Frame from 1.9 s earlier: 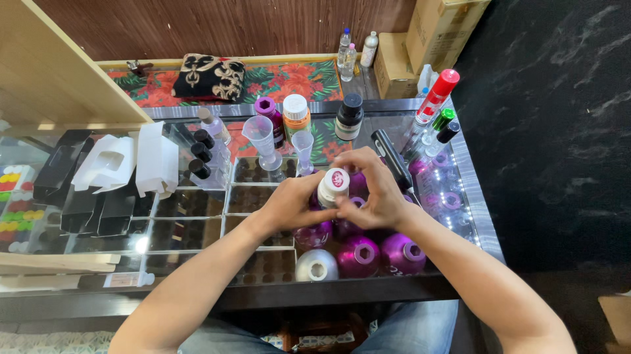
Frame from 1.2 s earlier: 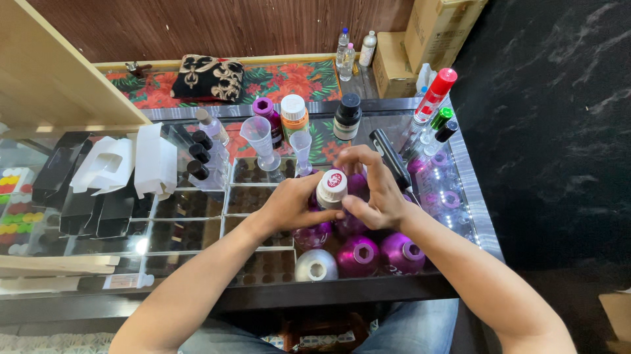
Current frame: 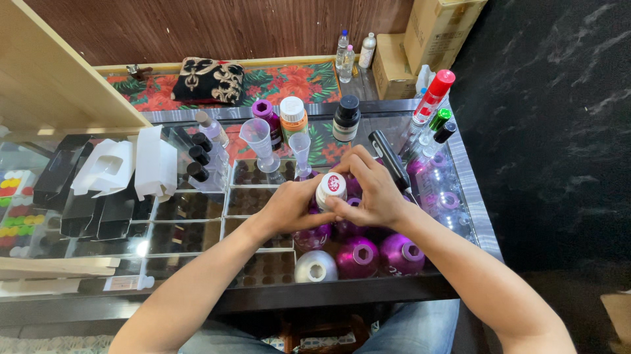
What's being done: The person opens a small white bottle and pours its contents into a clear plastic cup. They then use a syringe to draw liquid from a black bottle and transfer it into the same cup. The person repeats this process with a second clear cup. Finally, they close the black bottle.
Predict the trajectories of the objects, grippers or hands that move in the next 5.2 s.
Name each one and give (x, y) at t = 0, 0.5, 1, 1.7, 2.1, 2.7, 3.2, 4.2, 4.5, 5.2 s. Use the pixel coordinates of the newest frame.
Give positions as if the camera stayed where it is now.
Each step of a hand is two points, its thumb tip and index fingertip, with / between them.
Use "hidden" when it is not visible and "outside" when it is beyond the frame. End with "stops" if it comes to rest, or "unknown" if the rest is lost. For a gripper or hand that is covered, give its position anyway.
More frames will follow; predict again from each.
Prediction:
white bottle with red-logo cap: (330, 192) (333, 174) (328, 157) (325, 137) (321, 119) stops
small clear measuring cup: (302, 153) (302, 153) (302, 153) (302, 153) (301, 154) (310, 164) (326, 165) (351, 141) (366, 129) (363, 135)
large clear measuring cup: (260, 143) (260, 143) (260, 143) (260, 143) (260, 143) (260, 143) (260, 143) (309, 159) (315, 163) (320, 167)
left hand: (340, 218)/(334, 185) (337, 205)/(318, 172) (315, 187)/(290, 187) (309, 175)/(295, 164) (307, 174)/(296, 166) (314, 178)/(304, 169) (315, 172)/(315, 163) (326, 172)/(304, 141) (321, 181)/(312, 144) (326, 183)/(317, 151)
right hand: (324, 202)/(333, 173) (332, 181)/(333, 152) (340, 162)/(338, 125) (324, 182)/(326, 160) (337, 165)/(322, 146) (320, 186)/(319, 150) (324, 177)/(325, 166) (347, 151)/(351, 130) (360, 138)/(366, 117) (359, 139)/(364, 123)

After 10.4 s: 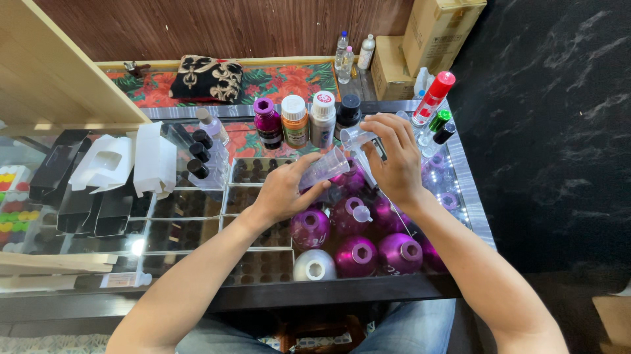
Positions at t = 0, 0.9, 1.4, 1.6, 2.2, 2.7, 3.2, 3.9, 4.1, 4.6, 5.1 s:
small clear measuring cup: (362, 136) (361, 136) (359, 139) (357, 142) (355, 145) (363, 138) (346, 147) (343, 145) (340, 141) stops
large clear measuring cup: (323, 168) (323, 167) (322, 167) (322, 167) (321, 167) (318, 165) (310, 164) stops
black handheld electric mixer: (379, 149) (379, 149) (379, 149) (379, 149) (379, 149) (379, 149) (379, 149) (379, 149) (379, 149) (387, 152) (395, 146)
left hand: (327, 184)/(322, 156) (328, 185)/(322, 157) (326, 183)/(320, 154) (327, 183)/(322, 155) (328, 182)/(323, 154) (326, 180)/(314, 151) (325, 177)/(307, 149) (323, 182)/(311, 153) stops
right hand: (364, 136)/(362, 124) (363, 137)/(362, 124) (360, 136)/(357, 131) (361, 138)/(352, 137) (360, 140)/(347, 141) (350, 144)/(365, 123) (343, 157)/(352, 123) (346, 172)/(345, 166) (350, 174)/(342, 164) (376, 154)/(384, 136) (390, 117)/(380, 117)

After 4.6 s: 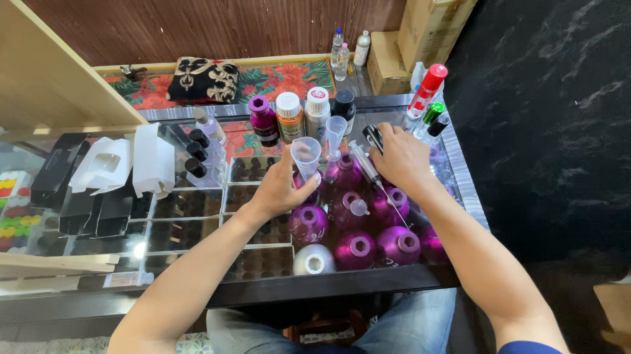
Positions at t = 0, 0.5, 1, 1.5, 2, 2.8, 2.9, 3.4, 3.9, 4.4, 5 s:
large clear measuring cup: (307, 160) (306, 162) (305, 175) (315, 175) (318, 173) stops
black handheld electric mixer: (379, 144) (384, 136) (392, 111) (395, 115) (386, 129) stops
left hand: (318, 178)/(307, 151) (316, 178)/(306, 153) (308, 191)/(308, 166) (312, 197)/(317, 166) (315, 195)/(322, 161) stops
right hand: (372, 149)/(379, 130) (384, 111)/(374, 111) (411, 100)/(397, 89) (419, 102)/(405, 89) (408, 115)/(393, 107) (403, 116)/(391, 111) (403, 116)/(391, 111) (400, 114)/(391, 111) stops

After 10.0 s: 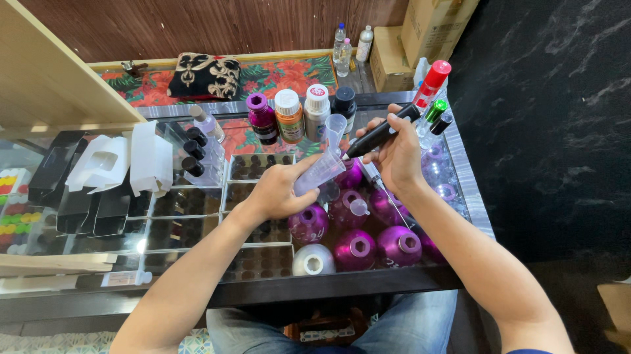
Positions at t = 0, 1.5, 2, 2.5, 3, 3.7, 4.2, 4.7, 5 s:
black handheld electric mixer: (383, 132) (381, 132) (381, 131) (381, 132) (381, 132) (382, 132) (385, 130) (392, 124) (410, 114)
left hand: (317, 195)/(324, 159) (317, 195)/(324, 159) (318, 195)/(324, 158) (317, 194)/(324, 159) (317, 194)/(323, 158) (317, 195)/(324, 158) (317, 195)/(324, 158) (312, 196)/(317, 159) (309, 195)/(308, 156)
right hand: (394, 116)/(390, 108) (398, 116)/(390, 108) (408, 118)/(390, 106) (407, 121)/(388, 105) (406, 122)/(387, 106) (409, 120)/(387, 107) (408, 118)/(393, 110) (416, 112)/(400, 102) (438, 104)/(417, 94)

